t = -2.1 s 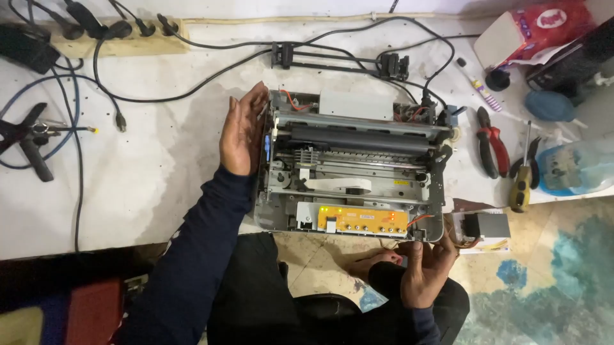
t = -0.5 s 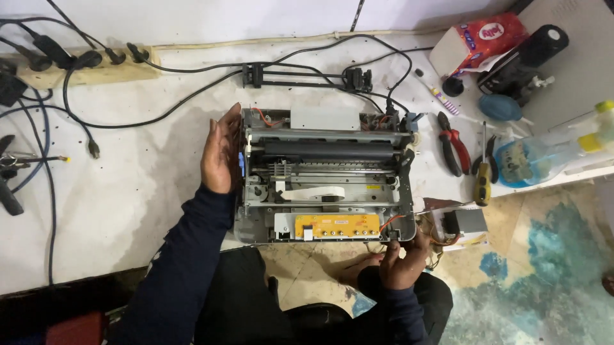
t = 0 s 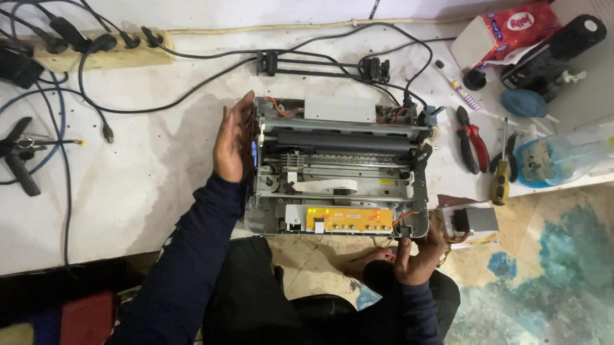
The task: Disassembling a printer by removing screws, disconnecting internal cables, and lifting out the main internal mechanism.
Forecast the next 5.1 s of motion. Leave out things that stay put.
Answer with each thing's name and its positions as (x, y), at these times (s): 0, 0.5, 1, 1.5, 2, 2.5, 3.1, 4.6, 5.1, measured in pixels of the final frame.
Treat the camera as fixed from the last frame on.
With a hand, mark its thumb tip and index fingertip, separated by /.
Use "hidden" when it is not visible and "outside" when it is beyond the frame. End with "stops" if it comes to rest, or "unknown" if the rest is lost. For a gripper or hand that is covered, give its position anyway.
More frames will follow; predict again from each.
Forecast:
right hand: (406, 238)/(412, 219) (406, 239)/(426, 226) (402, 240)/(415, 220) (405, 240)/(425, 226) (406, 242)/(424, 225) (419, 241)/(427, 225) (420, 237)/(426, 222) (414, 239)/(434, 216) (415, 239)/(430, 216)

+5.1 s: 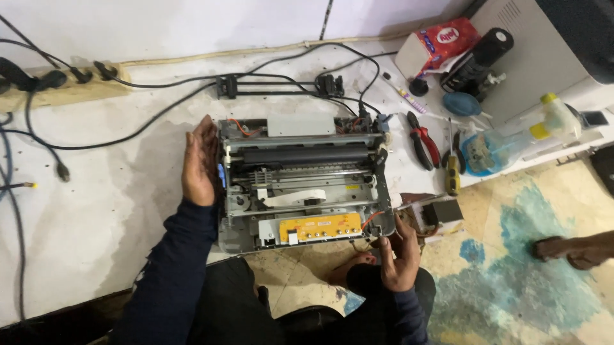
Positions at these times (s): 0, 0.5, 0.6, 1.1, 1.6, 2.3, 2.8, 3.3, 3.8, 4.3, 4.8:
right hand: (383, 240)/(394, 217) (378, 243)/(396, 219) (376, 242)/(397, 218) (379, 242)/(397, 221) (376, 248)/(398, 220) (374, 248)/(398, 221) (375, 251)/(396, 222) (375, 251)/(397, 223) stops

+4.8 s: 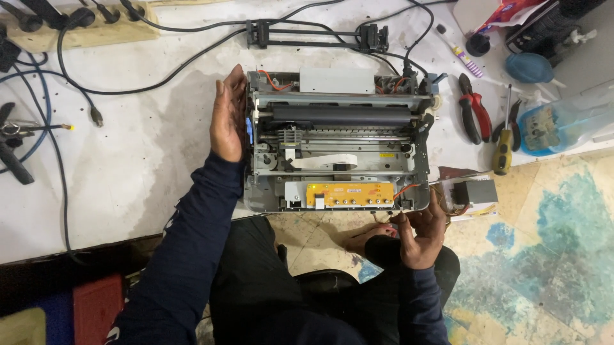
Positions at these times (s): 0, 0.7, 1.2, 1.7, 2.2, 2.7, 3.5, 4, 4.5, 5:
black power cord: (407, 66) (407, 66) (407, 66) (407, 66) (407, 66) (407, 66) (407, 66) (412, 51) (415, 48) (417, 52)
left hand: (220, 87)/(241, 63) (220, 87)/(241, 63) (220, 86)/(241, 62) (222, 85)/(242, 61) (223, 86)/(242, 63) (222, 85)/(245, 61) (225, 73)/(243, 52) (236, 73)/(244, 50) (238, 72)/(246, 49) (240, 86)/(255, 65)
right hand: (400, 217)/(435, 192) (401, 217)/(437, 192) (404, 219)/(435, 194) (405, 215)/(436, 194) (409, 214)/(435, 195) (403, 213)/(435, 194) (485, 173)/(459, 188) (404, 63)/(417, 72) (403, 61)/(415, 67) (415, 64)/(413, 71)

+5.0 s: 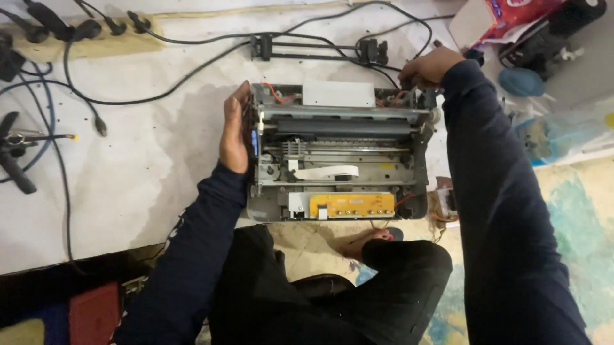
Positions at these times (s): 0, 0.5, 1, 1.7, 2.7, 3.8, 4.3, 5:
open grey printer chassis: (339, 153) (339, 153) (324, 145) (347, 169) (350, 166) (347, 148) (431, 173) (464, 169)
black power cord: (408, 69) (418, 81) stops
left hand: (235, 107)/(250, 86) (230, 113)/(245, 93) (235, 120)/(249, 98) (245, 128)/(260, 105) (248, 127)/(261, 109) (232, 146)/(241, 119) (259, 131)/(243, 85) (371, 151)/(324, 83)
right hand: (408, 79)/(406, 85) (418, 72)/(435, 81) unknown

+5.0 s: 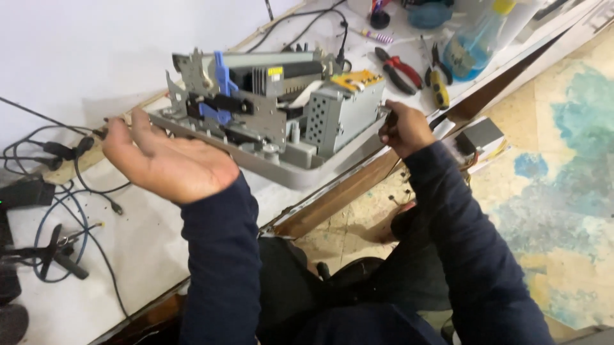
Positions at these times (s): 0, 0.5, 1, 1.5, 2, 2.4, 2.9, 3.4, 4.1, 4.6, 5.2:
open grey printer chassis: (278, 110) (277, 123) (276, 119) (283, 129) (267, 145) (251, 150) (222, 157) (222, 161) (220, 166) (208, 167) (220, 157)
finned print head carriage: (269, 80) (269, 80) (269, 80) (269, 80) (269, 80) (269, 80) (269, 80) (269, 80) (269, 80) (269, 80) (128, 188)
left hand: (111, 135)/(133, 107) (121, 156)/(144, 120) (128, 147)/(149, 113) (146, 155)/(146, 123) (138, 185)/(153, 151) (149, 203)/(162, 177) (162, 203)/(165, 188) (189, 190)/(178, 187) (191, 192)/(178, 188) (186, 192)/(167, 186) (203, 188)/(163, 183)
right hand: (393, 101)/(383, 105) (390, 103)/(382, 114) (388, 106)/(382, 118) (384, 105)/(381, 117) (365, 103)/(354, 115) (339, 121)/(335, 127) (351, 117)/(349, 119) (363, 126)/(368, 126) (368, 137)/(375, 138) (359, 146)/(365, 143) (198, 183)/(206, 162)

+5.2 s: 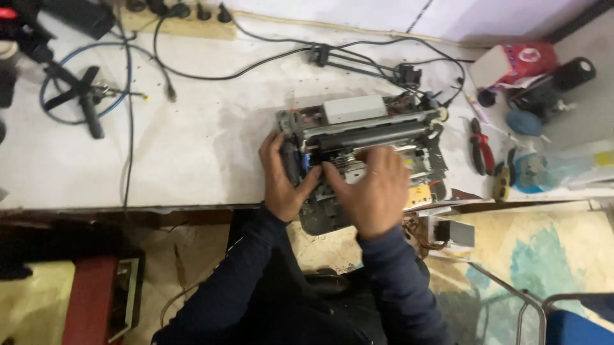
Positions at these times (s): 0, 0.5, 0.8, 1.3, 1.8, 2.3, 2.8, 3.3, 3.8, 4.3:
finned print head carriage: (338, 165) (328, 169) (325, 167) (382, 157) (386, 154) (382, 156) (321, 169) (367, 159) (405, 148) (401, 151)
right hand: (331, 167)/(361, 159) (328, 170)/(362, 160) (332, 171)/(361, 157) (383, 162)/(419, 143) (379, 154)/(417, 154) (379, 155)/(406, 162) (322, 168)/(356, 164) (372, 159)/(393, 167) (403, 153)/(431, 160) (396, 153)/(423, 158)

